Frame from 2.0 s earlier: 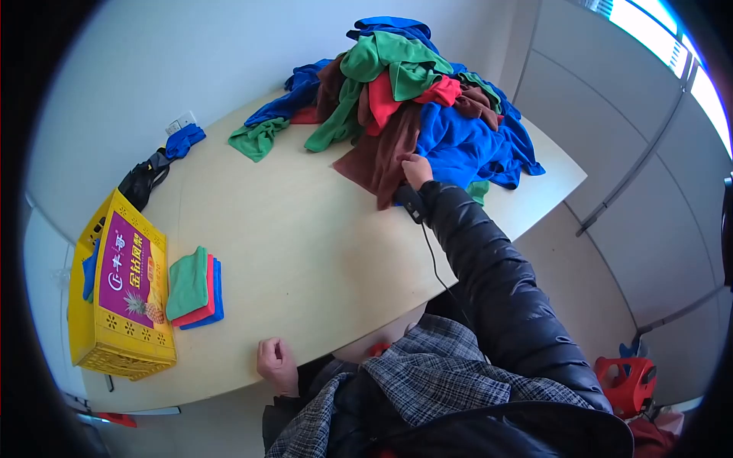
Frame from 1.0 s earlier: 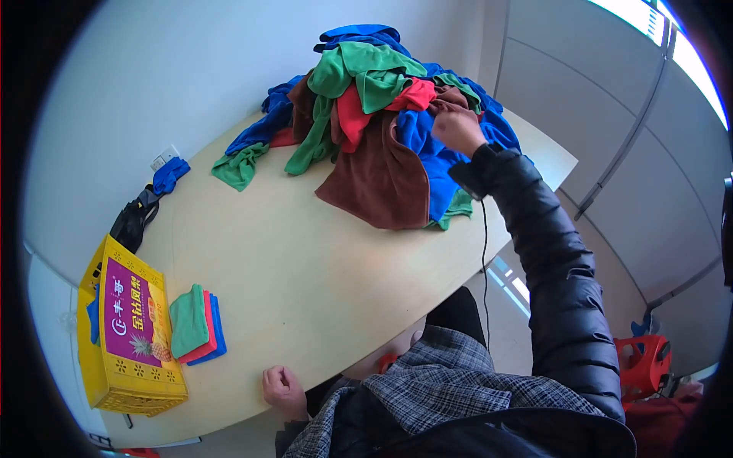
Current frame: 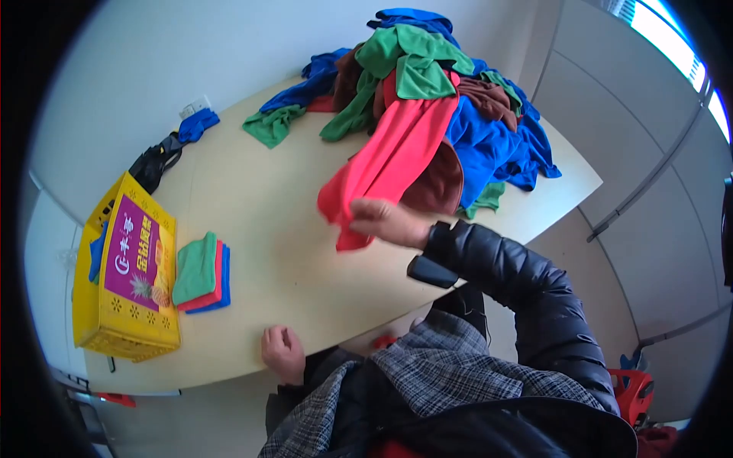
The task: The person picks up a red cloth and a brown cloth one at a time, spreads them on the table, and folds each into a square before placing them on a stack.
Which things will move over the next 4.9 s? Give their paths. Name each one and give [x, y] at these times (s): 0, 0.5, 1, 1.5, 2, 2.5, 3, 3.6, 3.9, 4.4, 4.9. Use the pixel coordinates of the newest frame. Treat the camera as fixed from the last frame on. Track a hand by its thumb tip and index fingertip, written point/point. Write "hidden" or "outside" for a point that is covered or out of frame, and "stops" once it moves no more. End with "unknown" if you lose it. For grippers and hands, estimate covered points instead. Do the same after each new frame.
red cloth: [387, 160] [349, 269] [330, 282] [315, 286] [315, 286] [315, 286] [331, 269] [347, 276] [358, 271] [351, 285] [337, 296]
left hand: [286, 331]/[285, 332] [294, 334]/[287, 322] [253, 322]/[253, 324] [367, 310]/[379, 297] [365, 303]/[383, 292] [350, 294]/[370, 287] [309, 374]/[306, 373] [281, 368]/[289, 354] [306, 369]/[314, 361] [288, 374]/[294, 371] [264, 373]/[271, 371]
right hand: [350, 228]/[348, 225] [302, 338]/[301, 339] [377, 238]/[375, 238] [327, 250]/[326, 248] [311, 255]/[312, 250] [316, 222]/[317, 218] [402, 158]/[412, 149] [454, 156]/[445, 162] [479, 189]/[474, 193] [472, 167]/[468, 168] [478, 172]/[473, 170]

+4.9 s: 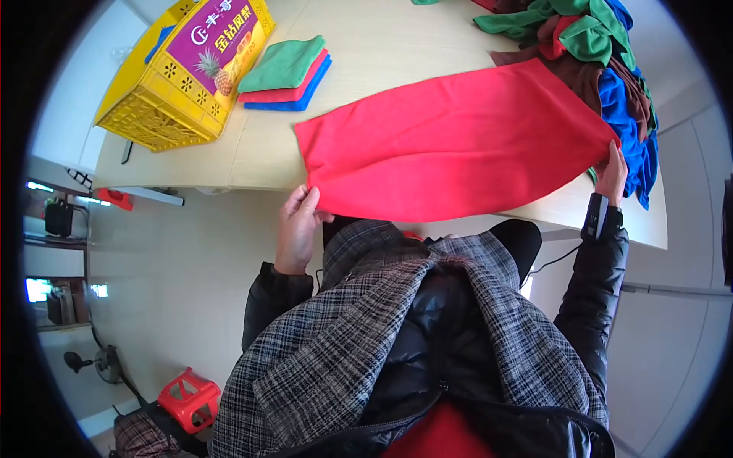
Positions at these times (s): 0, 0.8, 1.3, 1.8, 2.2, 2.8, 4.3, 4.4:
red cloth: [458, 143] [461, 127] [455, 126] [451, 126] [478, 118] [482, 110] [451, 114] [463, 98]
stack of folded green, red and blue cloths: [285, 73] [283, 66] [270, 54] [286, 54] stops
left hand: [314, 186]/[323, 188] [311, 97]/[306, 63] [301, 79]/[292, 59] [326, 162]/[317, 167] [267, 102]/[262, 104] [467, 130]/[463, 119] [404, 175]/[408, 165] [395, 164]/[397, 153]
right hand: [614, 141]/[608, 137] [607, 146]/[601, 141] [602, 142]/[595, 139] [601, 144]/[596, 141] [605, 136]/[601, 130] [481, 135]/[480, 140] [516, 71]/[500, 77] [538, 58]/[521, 62]

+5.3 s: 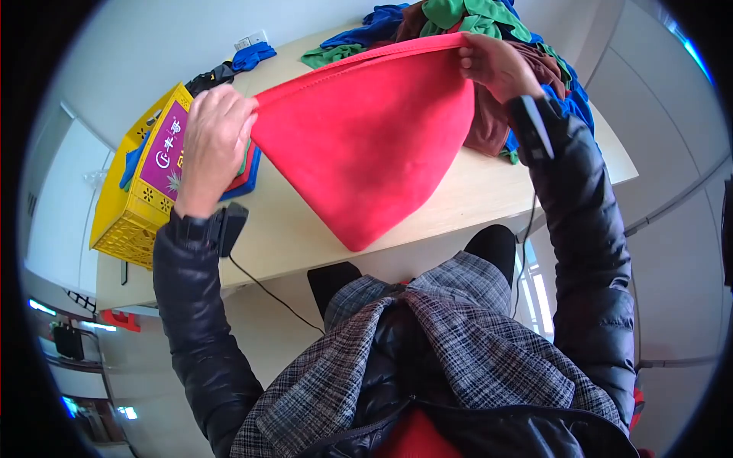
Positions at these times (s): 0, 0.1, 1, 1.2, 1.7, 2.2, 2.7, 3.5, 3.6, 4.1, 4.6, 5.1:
red cloth: [366, 135] [360, 120] [361, 172] [361, 174] [361, 175] [344, 185] [353, 209] [351, 214] [352, 214] [350, 215] [349, 216] [340, 220]
left hand: [251, 111]/[251, 100] [243, 80]/[247, 69] [359, 241]/[362, 227] [387, 231]/[388, 218] [320, 214]/[318, 208] [260, 196]/[267, 193] [272, 223]/[276, 216] [283, 240]/[288, 237] [284, 241]/[289, 238] [285, 247]/[290, 245] [285, 249]/[288, 244] [286, 244]/[284, 242]
right hand: [465, 31]/[457, 39] [449, 23]/[441, 31] [414, 220]/[416, 231] [403, 225]/[405, 238] [437, 172]/[437, 158] [432, 171]/[431, 169] [428, 180]/[424, 165] [425, 198]/[418, 188] [425, 197]/[419, 188] [422, 199]/[420, 192] [417, 190]/[413, 185] [413, 196]/[410, 193]

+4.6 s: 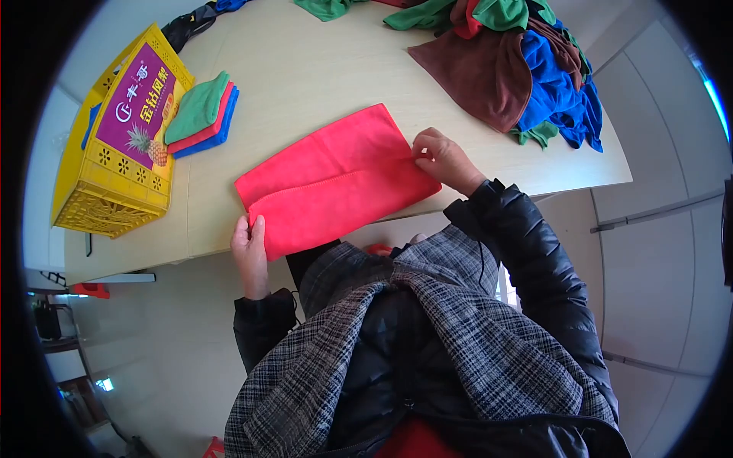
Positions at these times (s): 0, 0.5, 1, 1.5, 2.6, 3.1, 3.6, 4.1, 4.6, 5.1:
red cloth: [338, 181] [334, 182] [333, 181] [313, 86] [355, 99] [362, 147] [362, 155] stops
left hand: [258, 217]/[262, 211] [259, 213]/[257, 209] [251, 202]/[251, 204] [129, 104]/[138, 93] [252, 154]/[254, 149] [281, 228]/[282, 223] [334, 168]/[327, 137] [313, 157]/[296, 129] [313, 132]/[297, 107] [340, 112]/[334, 91]
right hand: [420, 159]/[417, 153] [415, 165]/[411, 160] [419, 165]/[413, 158] [520, 31]/[513, 26] [464, 125]/[464, 118] [461, 192]/[460, 186] [382, 184]/[383, 152] [425, 158]/[434, 124] [398, 122]/[410, 94] [341, 106]/[346, 83]

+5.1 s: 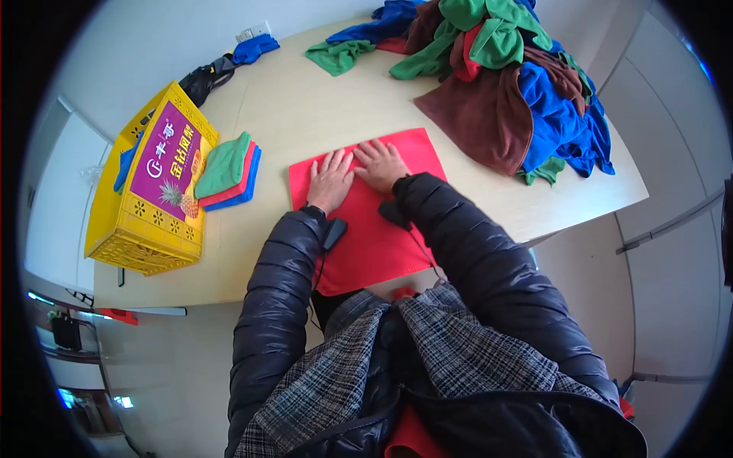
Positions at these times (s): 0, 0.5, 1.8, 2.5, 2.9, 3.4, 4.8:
left hand: [353, 174]/[347, 152] [316, 167]/[300, 154] [335, 246]/[313, 220] [338, 282]/[323, 248] [319, 295]/[325, 281] [291, 234]/[288, 231] [298, 238]/[292, 245]
right hand: [354, 168]/[356, 144] [412, 150]/[418, 128] [423, 219]/[431, 188] [462, 223]/[464, 190] [461, 263]/[447, 238] [444, 193]/[443, 190] [445, 205]/[451, 203]

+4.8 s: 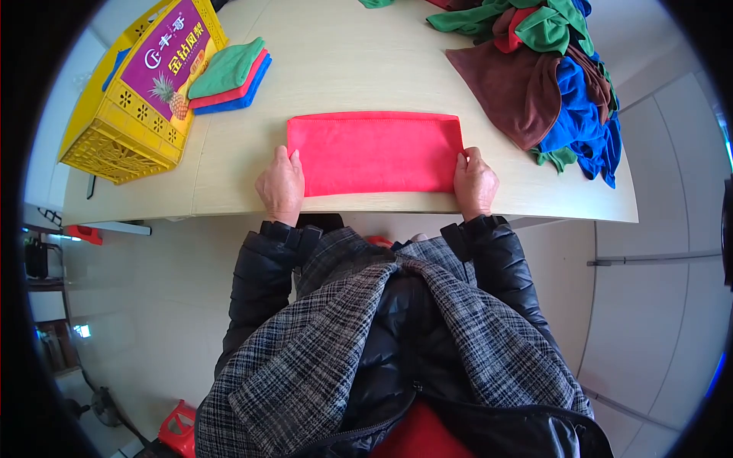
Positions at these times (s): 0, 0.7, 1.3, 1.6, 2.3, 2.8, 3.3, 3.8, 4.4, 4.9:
red cloth: [376, 153] [375, 149] [375, 149] [375, 149] [375, 149] [375, 149] [375, 149] [375, 149] [374, 149] [357, 150]
left hand: [296, 151]/[286, 158] [344, 162]/[335, 138] [339, 161]/[327, 132] [327, 159]/[313, 132] [329, 154]/[315, 127] [365, 159]/[358, 131] [324, 145]/[308, 121] [313, 150]/[293, 149] [298, 136]/[306, 131] [285, 128]/[290, 119]
right hand: [461, 155]/[466, 155] [346, 172]/[357, 138] [424, 146]/[438, 121] [456, 144]/[474, 125] [412, 164]/[426, 132] [371, 155]/[372, 124] [423, 148]/[427, 121] [409, 151]/[423, 120] [368, 158]/[378, 127] [352, 197]/[354, 159]

